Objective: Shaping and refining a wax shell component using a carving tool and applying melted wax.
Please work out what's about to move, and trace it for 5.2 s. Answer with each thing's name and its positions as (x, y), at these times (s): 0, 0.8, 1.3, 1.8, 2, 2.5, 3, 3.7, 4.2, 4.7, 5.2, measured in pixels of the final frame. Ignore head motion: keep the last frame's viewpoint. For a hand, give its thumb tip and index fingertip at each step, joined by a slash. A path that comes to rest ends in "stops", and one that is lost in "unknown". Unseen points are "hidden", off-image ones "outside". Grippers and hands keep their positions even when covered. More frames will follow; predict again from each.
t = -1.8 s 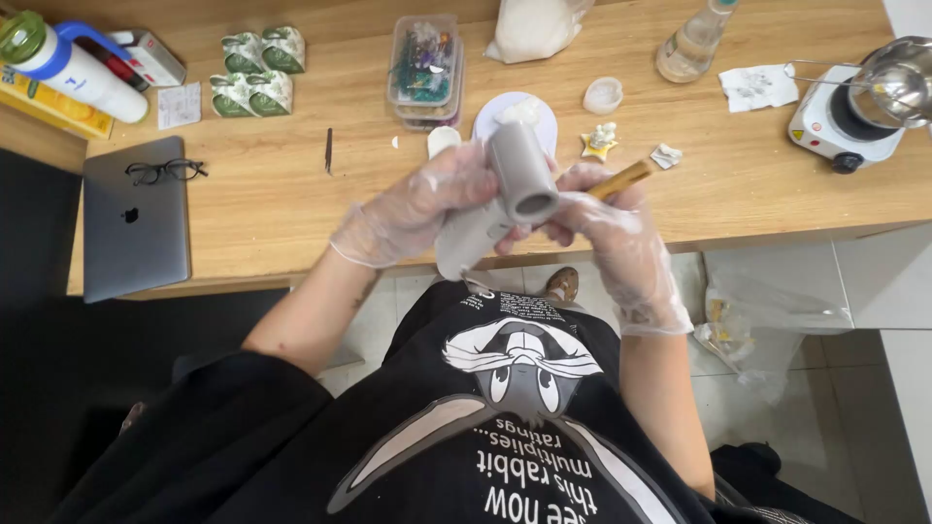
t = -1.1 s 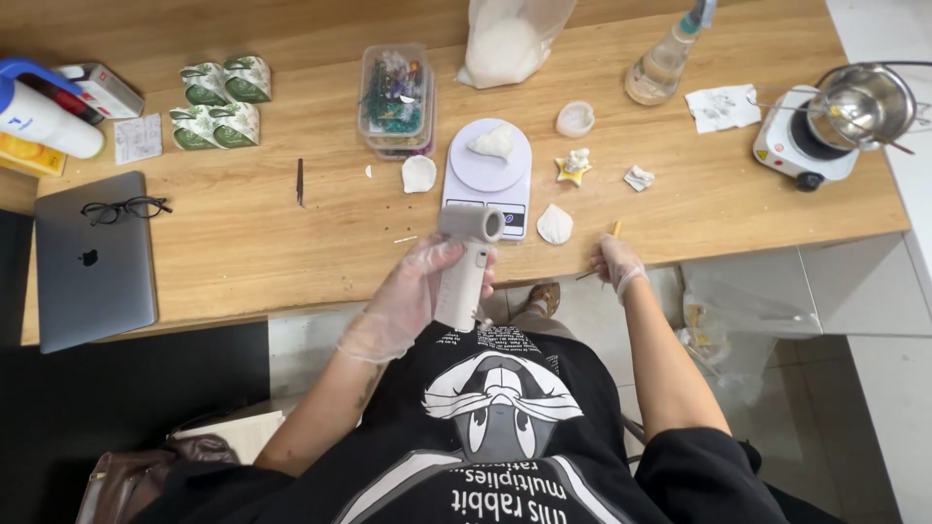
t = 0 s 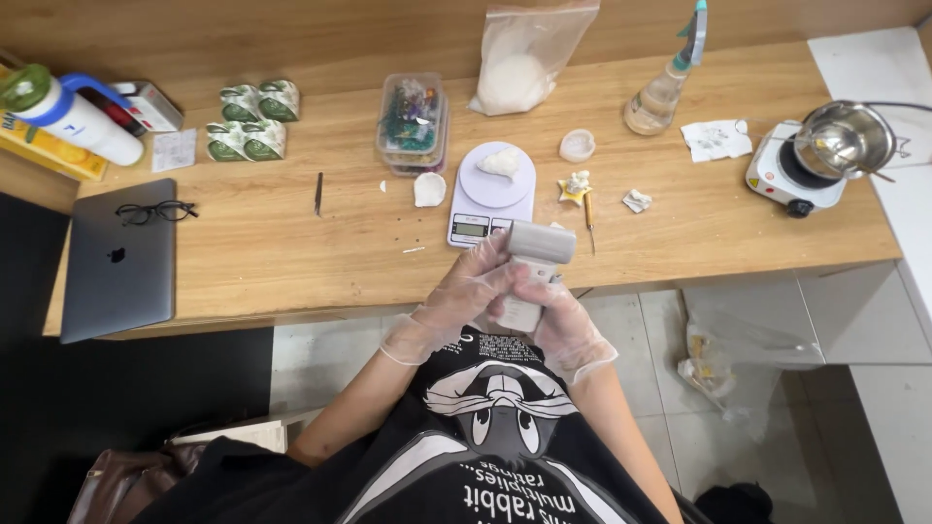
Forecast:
grey handheld mini blower: (533, 268) (536, 262) (510, 250) (532, 258) (541, 258) (524, 258) (535, 254) (538, 251) (529, 254) (539, 251) (524, 259)
large white shell-shaped piece: (430, 189) (420, 189) (411, 187) (491, 205) (501, 201) (503, 199) (493, 197) (499, 197) (510, 202) (495, 206) (485, 222)
left hand: (527, 268)/(540, 246) (418, 187)/(409, 182) (406, 184)/(420, 181) (449, 190)/(484, 186) (455, 186)/(494, 181) (459, 188)/(499, 185) (446, 184)/(485, 176) (452, 182)/(497, 180) (467, 190)/(512, 194) (451, 192)/(489, 190) (488, 221)/(492, 212)
right hand: (523, 289)/(501, 267) (510, 291)/(514, 271) (490, 287)/(486, 274) (506, 288)/(509, 270) (511, 288)/(513, 271) (503, 293)/(504, 272) (514, 288)/(515, 263) (512, 285)/(511, 263) (507, 287)/(507, 268) (517, 288)/(515, 264) (503, 289)/(502, 266)

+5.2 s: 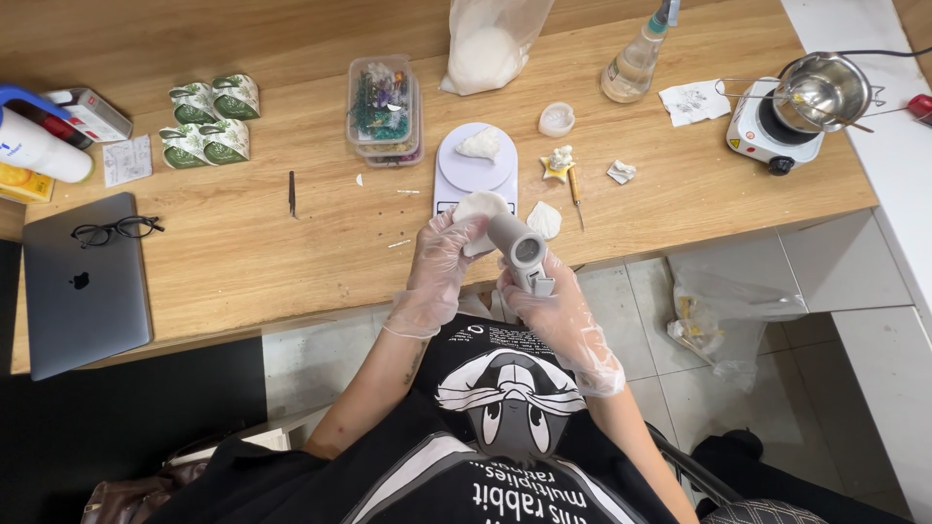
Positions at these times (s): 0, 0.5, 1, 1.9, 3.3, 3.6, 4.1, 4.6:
grey handheld mini blower: (523, 255) (525, 255) (525, 254) (529, 248) (522, 250) (525, 244) (521, 245) (429, 260)
large white shell-shaped piece: (479, 220) (484, 222) (481, 230) (481, 219) (467, 216) (462, 216) (436, 215) (365, 219)
left hand: (481, 216)/(483, 206) (472, 213)/(484, 207) (476, 218)/(483, 211) (451, 201)/(478, 198) (440, 205)/(467, 197) (434, 203)/(459, 196) (407, 206)/(429, 199) (331, 216)/(351, 207)
right hand: (504, 288)/(500, 263) (502, 290)/(502, 270) (504, 291)/(502, 271) (517, 281)/(517, 261) (537, 244)/(498, 240) (546, 235)/(500, 234) (522, 238)/(505, 231) (424, 260)/(430, 251)

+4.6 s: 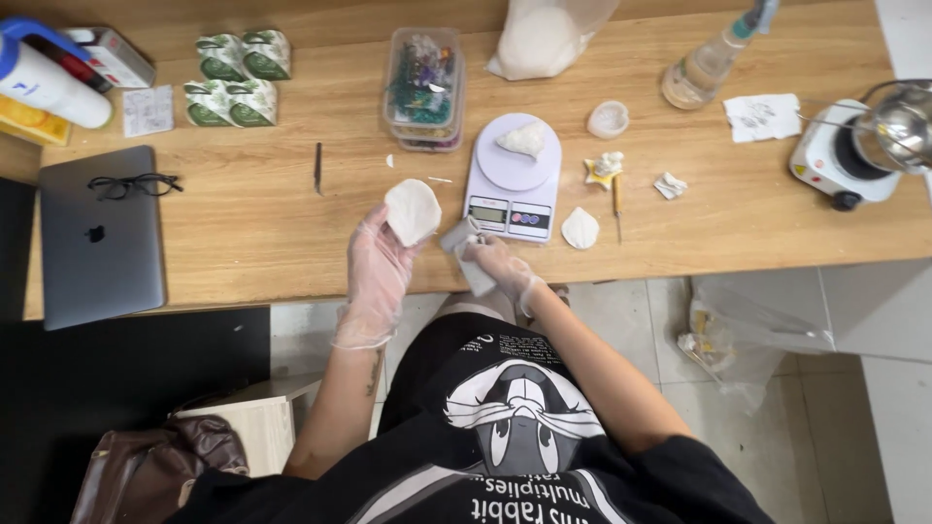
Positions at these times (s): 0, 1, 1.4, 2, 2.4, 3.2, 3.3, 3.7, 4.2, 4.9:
grey handheld mini blower: (469, 255) (447, 244) (438, 239) stops
wooden-handled carving tool: hidden hidden (613, 211) (806, 252) (925, 232) outside outside outside stops
large white shell-shaped piece: (412, 211) (441, 199) (500, 213) (669, 191) (827, 184) (848, 183) (855, 180) (837, 179) (849, 177) (849, 171)
left hand: (378, 206)/(399, 197) (402, 192)/(433, 184) (472, 199)/(491, 193) (672, 170)/(681, 173) (832, 160)/(837, 172) (857, 165)/(853, 176) (866, 165)/(864, 180) (846, 163)/(843, 177) (861, 165)/(860, 179) (858, 158)/(858, 165)
right hand: (464, 254)/(470, 243) (578, 194)/(584, 198) (610, 228)/(618, 231) (789, 229)/(784, 230) (910, 207)/(912, 207) outside outside (929, 184)/(920, 188) stops

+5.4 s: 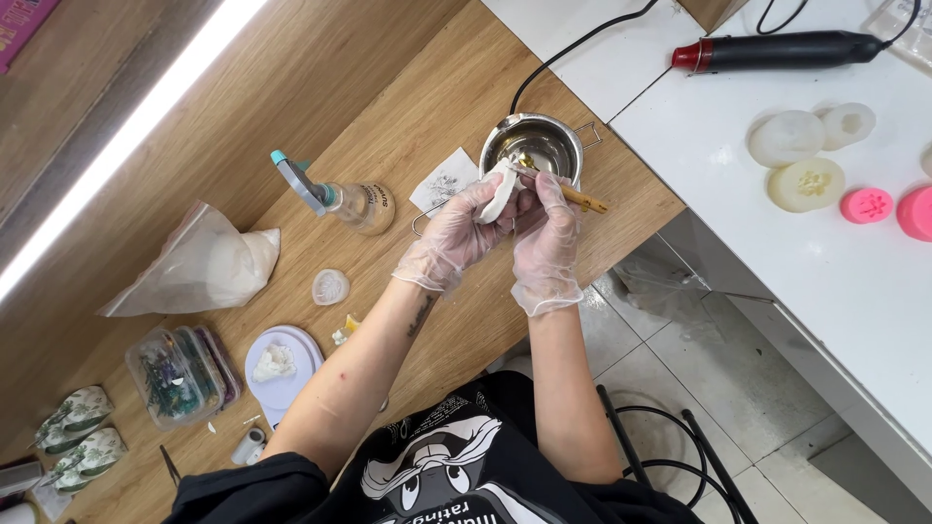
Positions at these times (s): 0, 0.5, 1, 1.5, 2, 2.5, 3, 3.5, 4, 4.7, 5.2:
wooden-handled carving tool: (568, 192) (579, 189) (585, 180) (588, 174) (588, 169) (592, 169) (600, 174) (600, 174) (607, 167) (590, 156) (594, 221)
large white shell-shaped piece: (497, 191) (506, 190) (512, 183) (515, 184) (514, 180) (518, 179) (518, 181) (515, 181) (512, 184) (520, 200) (476, 180)
left hand: (492, 177)/(510, 176) (509, 177)/(527, 165) (522, 186)/(525, 169) (529, 191)/(534, 174) (527, 186)/(528, 173) (527, 185)/(530, 172) (528, 185)/(533, 172) (523, 180)/(526, 174) (523, 185)/(538, 154) (535, 208)/(547, 169) (438, 154)/(492, 151)
right hand: (547, 175)/(539, 173) (558, 165)/(541, 164) (565, 169)/(560, 168) (567, 160)/(559, 159) (568, 156)/(566, 158) (572, 153)/(568, 152) (575, 163)/(575, 163) (573, 163)/(569, 165) (570, 154)/(570, 162) (554, 158)/(558, 160) (555, 217)/(555, 222)

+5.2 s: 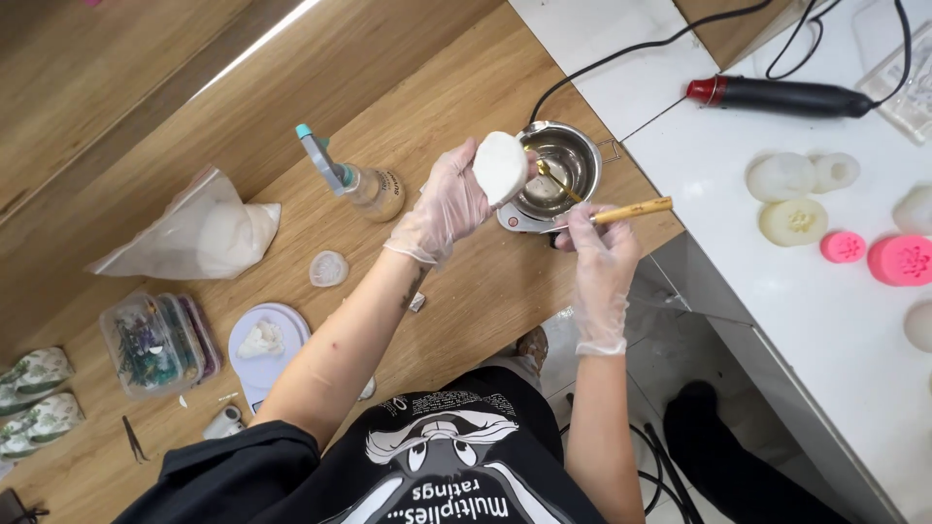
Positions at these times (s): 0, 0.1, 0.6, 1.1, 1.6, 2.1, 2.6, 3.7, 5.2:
wooden-handled carving tool: (615, 215) (603, 226) (473, 271) (475, 326) (465, 380) (455, 434) outside outside outside
large white shell-shaped piece: (499, 167) (487, 171) (353, 269) (289, 314) (307, 336) (292, 390) (278, 468) (247, 500) (257, 504)
left hand: (467, 136)/(519, 142) (456, 145)/(511, 146) (301, 248)/(344, 213) (249, 290)/(296, 272) (271, 308)/(319, 293) (254, 367)/(291, 352) (229, 449)/(259, 432) (199, 480)/(218, 473) (202, 486)/(231, 470)
right hand: (577, 209)/(576, 213) (567, 223)/(563, 227) (460, 289)/(469, 299) (449, 335)/(453, 342) (440, 379)/(439, 375) (421, 414)/(424, 409) outside outside outside

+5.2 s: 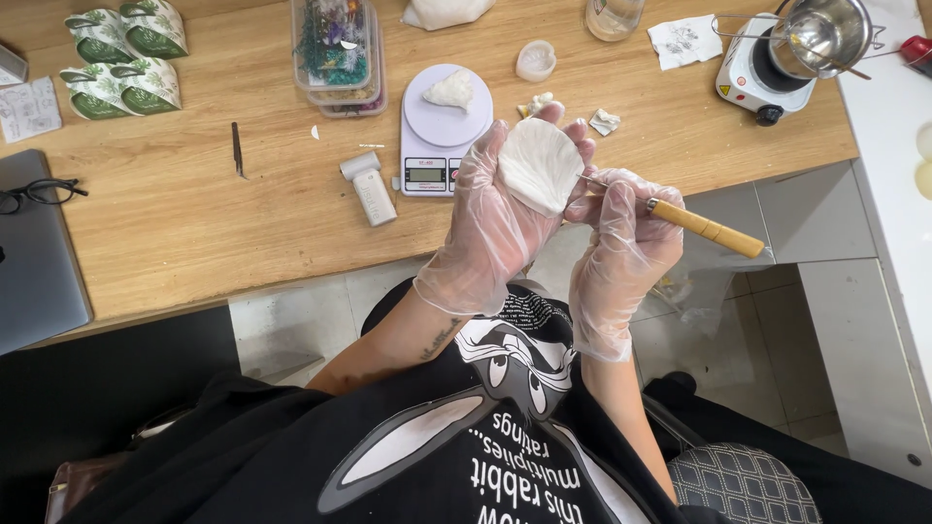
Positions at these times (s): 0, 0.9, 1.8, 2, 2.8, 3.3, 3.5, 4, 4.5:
wooden-handled carving tool: (680, 217) (689, 214) (696, 207) (698, 205) (703, 206) (713, 200) stops
large white shell-shaped piece: (540, 166) (544, 171) (551, 175) (555, 175) (557, 179) (559, 178) (559, 178) (563, 181) (566, 183)
left hand: (495, 121)/(554, 106) (500, 123)/(563, 111) (515, 124)/(580, 117) (518, 125)/(584, 120) (526, 125)/(587, 125) (528, 125)/(593, 127) (527, 124)/(593, 127) (533, 127)/(598, 133) (535, 127)/(601, 136)
right hand: (619, 185)/(623, 189) (630, 181)/(630, 185) (635, 176)/(638, 178) (637, 175)/(641, 177) (639, 172)/(647, 178) (646, 168)/(656, 172) stops

